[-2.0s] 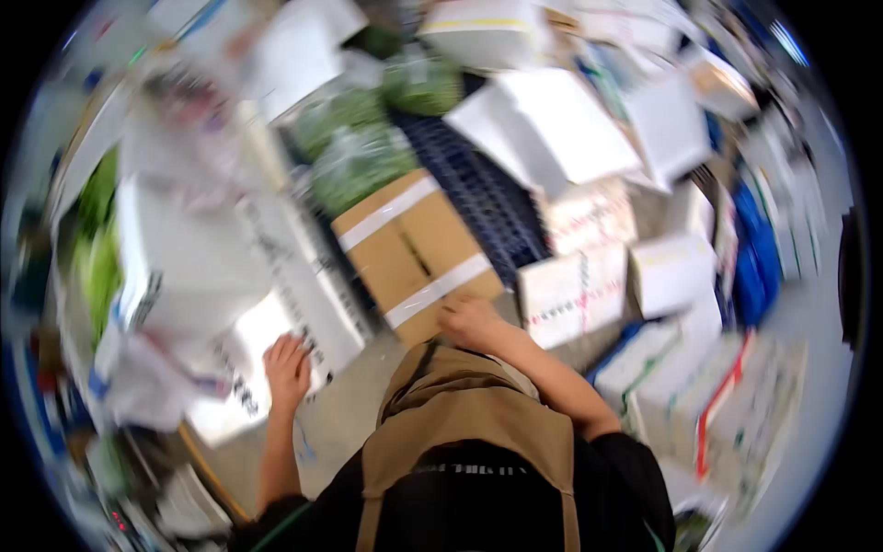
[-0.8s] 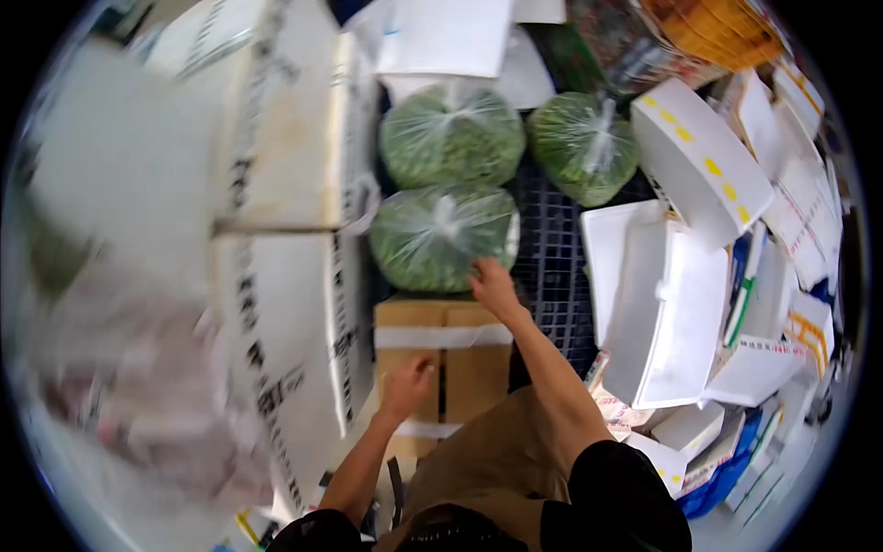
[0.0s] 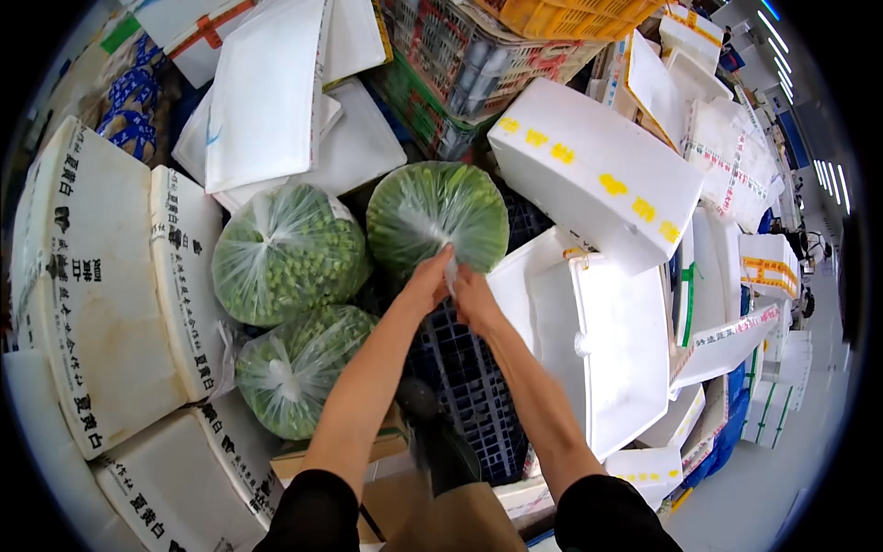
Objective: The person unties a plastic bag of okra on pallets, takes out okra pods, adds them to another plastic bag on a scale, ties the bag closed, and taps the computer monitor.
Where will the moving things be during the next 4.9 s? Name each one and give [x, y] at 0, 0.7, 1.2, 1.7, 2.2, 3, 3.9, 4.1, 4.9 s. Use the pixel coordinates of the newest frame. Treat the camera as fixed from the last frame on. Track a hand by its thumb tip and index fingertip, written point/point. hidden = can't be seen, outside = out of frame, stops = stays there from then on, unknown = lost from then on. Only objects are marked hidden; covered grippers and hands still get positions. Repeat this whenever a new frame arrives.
clear plastic bag of okra: [437, 221] [440, 301] stops
left hand: [451, 249]/[462, 261] [447, 345]/[452, 352] [415, 330]/[415, 327] [456, 319]/[459, 318] [447, 322]/[449, 321] [442, 318]/[445, 310] [442, 320]/[444, 314] [438, 311]/[440, 307] [401, 320]/[403, 306]
right hand: [458, 278]/[450, 286] [465, 365]/[465, 376] [455, 340]/[455, 350] [455, 357]/[451, 363] [452, 346]/[450, 349] [459, 338]/[463, 333] [460, 312]/[458, 307] [453, 317]/[452, 310] [489, 297]/[487, 301]

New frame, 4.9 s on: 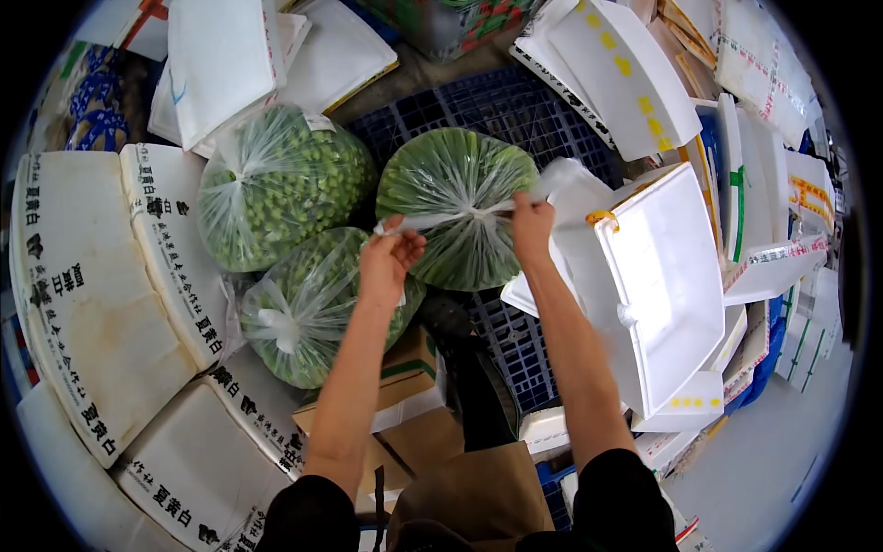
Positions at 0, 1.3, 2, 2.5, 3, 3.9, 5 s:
clear plastic bag of okra: [457, 207] [468, 205] [462, 204] [457, 203] [455, 202] [454, 203] [437, 211]
left hand: [402, 235]/[402, 217] [472, 218]/[464, 225] [475, 221]/[467, 214] [474, 223]/[469, 213] [478, 217]/[473, 210] [477, 225]/[477, 212] [481, 231]/[476, 224]
right hand: [512, 195]/[511, 200] [485, 219]/[487, 210] [488, 220]/[486, 211] [486, 220]/[484, 212] [484, 213]/[481, 205] [482, 216]/[487, 219] [488, 217]/[488, 221]

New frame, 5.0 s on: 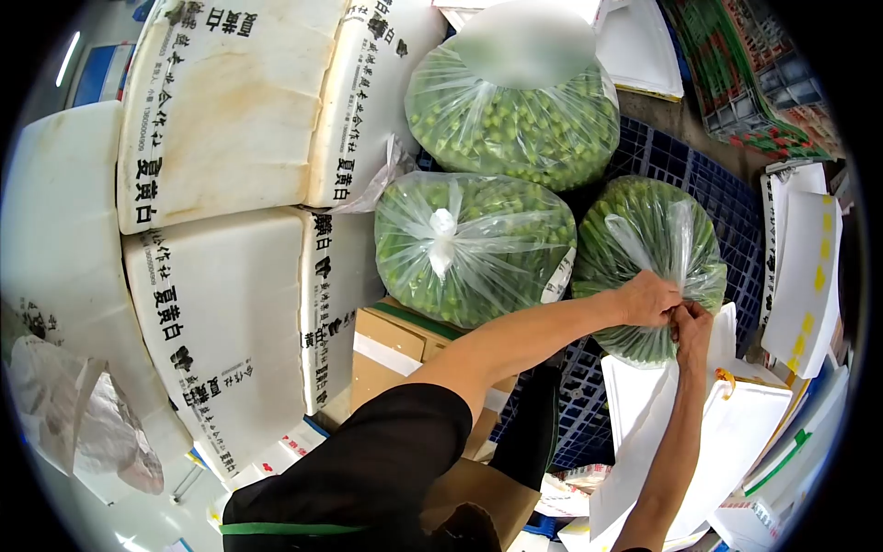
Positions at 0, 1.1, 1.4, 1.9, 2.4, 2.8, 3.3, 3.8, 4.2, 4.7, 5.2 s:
clear plastic bag of okra: [648, 265] [666, 275] [670, 276] [669, 277] [667, 276] [671, 282] [674, 286] [670, 289] [668, 281] [674, 287] [676, 290]
left hand: [666, 315]/[669, 307] [657, 331]/[661, 332] [661, 318]/[670, 306] [667, 308]/[669, 309] [642, 372]/[631, 369] [662, 304]/[674, 303] [659, 345]/[648, 334] [654, 284]/[665, 279] [669, 286]/[682, 286] [680, 288]/[684, 289] [663, 308]/[670, 316]
right hand: [678, 308]/[674, 311] [678, 319]/[676, 320] [679, 317]/[677, 318] [682, 310]/[679, 314] [675, 319]/[681, 310] [685, 319]/[687, 316] [671, 321]/[682, 309] [663, 328]/[670, 327] [680, 310]/[688, 311] [683, 346]/[699, 338] [672, 341]/[679, 325]

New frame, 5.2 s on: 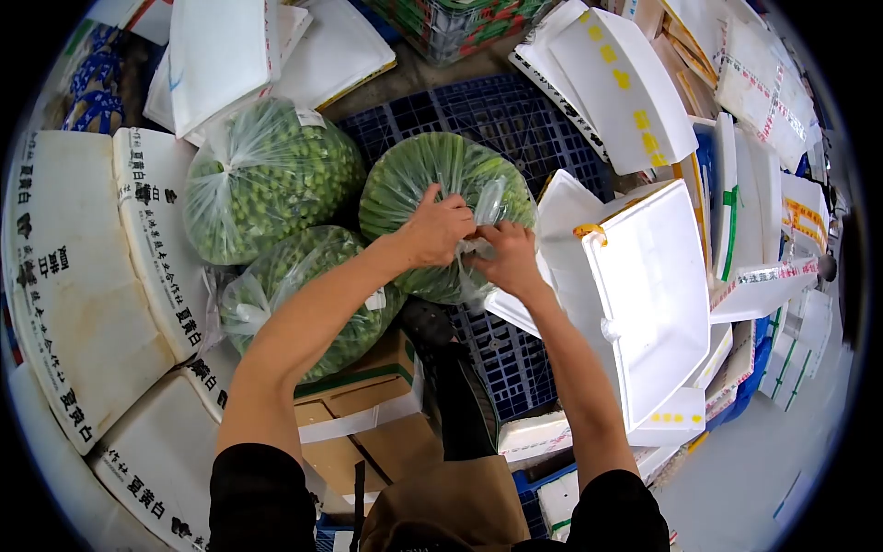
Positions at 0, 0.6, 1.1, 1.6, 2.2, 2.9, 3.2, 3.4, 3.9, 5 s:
left hand: [447, 237]/[458, 237] [440, 255]/[446, 255] [373, 169]/[390, 185] [458, 251]/[457, 235] [454, 239]/[449, 234] [455, 243]/[455, 236] [453, 238]/[453, 233] [450, 236]/[453, 234] [456, 254]/[440, 253] [468, 260]/[469, 242]
right hand: [483, 251]/[475, 237] [501, 287]/[502, 275] [514, 309]/[517, 308] [491, 345]/[491, 339] [475, 228]/[471, 216] [460, 262]/[461, 257] [462, 260]/[464, 250] [466, 243]/[468, 224] [506, 227]/[502, 214] [475, 259]/[496, 219]

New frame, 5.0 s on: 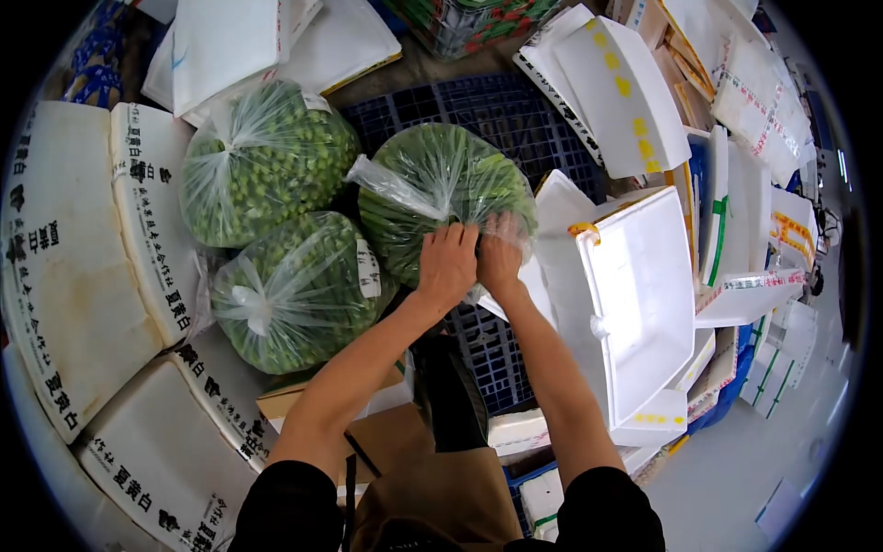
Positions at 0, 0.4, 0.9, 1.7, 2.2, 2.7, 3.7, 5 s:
large bunch of okra pods: hidden hidden hidden [464, 204] [444, 182] [367, 194] [318, 322] [304, 362]
left hand: [470, 251]/[472, 233] [450, 284]/[452, 269] [440, 285]/[440, 275] [477, 246]/[485, 202] [476, 219]/[458, 164] [375, 204]/[362, 168] [302, 329]/[314, 261] [302, 386]/[321, 323]
right hand: [473, 251]/[496, 213] [469, 254]/[484, 231] [469, 257]/[474, 244] [461, 187]/[469, 182] [432, 158]/[445, 148] [270, 220]/[295, 160] [266, 261]/[279, 232] [462, 244]/[470, 228]

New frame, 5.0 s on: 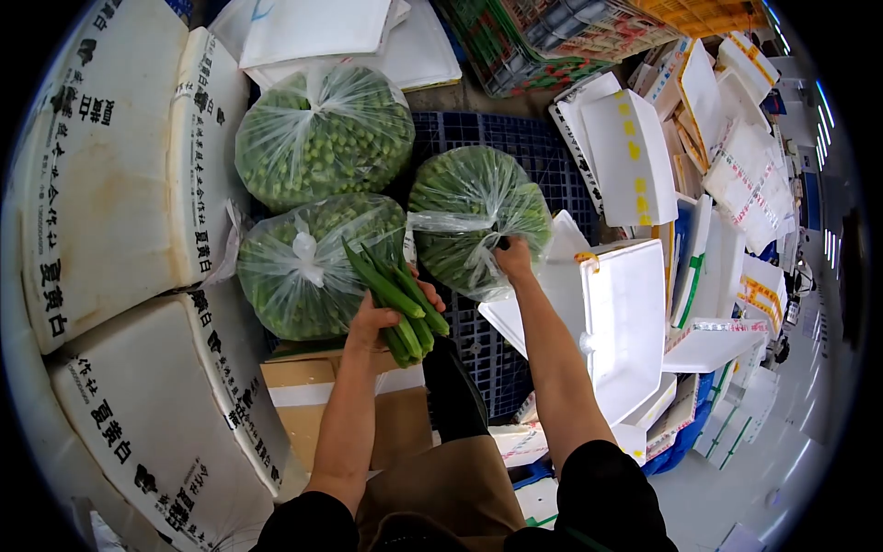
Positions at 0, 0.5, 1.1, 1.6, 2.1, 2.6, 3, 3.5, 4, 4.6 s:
large bunch of okra pods: [397, 301] [402, 323] [404, 338] [404, 382] [362, 530] outside outside outside outside hidden
small handful of okra pods: hidden hidden hidden [540, 235] [529, 327] outside outside outside outside [66, 476]
left hand: [396, 320]/[417, 271] [401, 343]/[422, 295] [406, 357]/[424, 306] [407, 407]/[426, 342] [355, 548]/[359, 483] outside outside outside outside unknown
right hand: [493, 251]/[498, 240] [500, 262]/[502, 242] [502, 258]/[505, 250] [553, 217]/[555, 216] [550, 242]/[551, 245] outside outside outside outside unknown

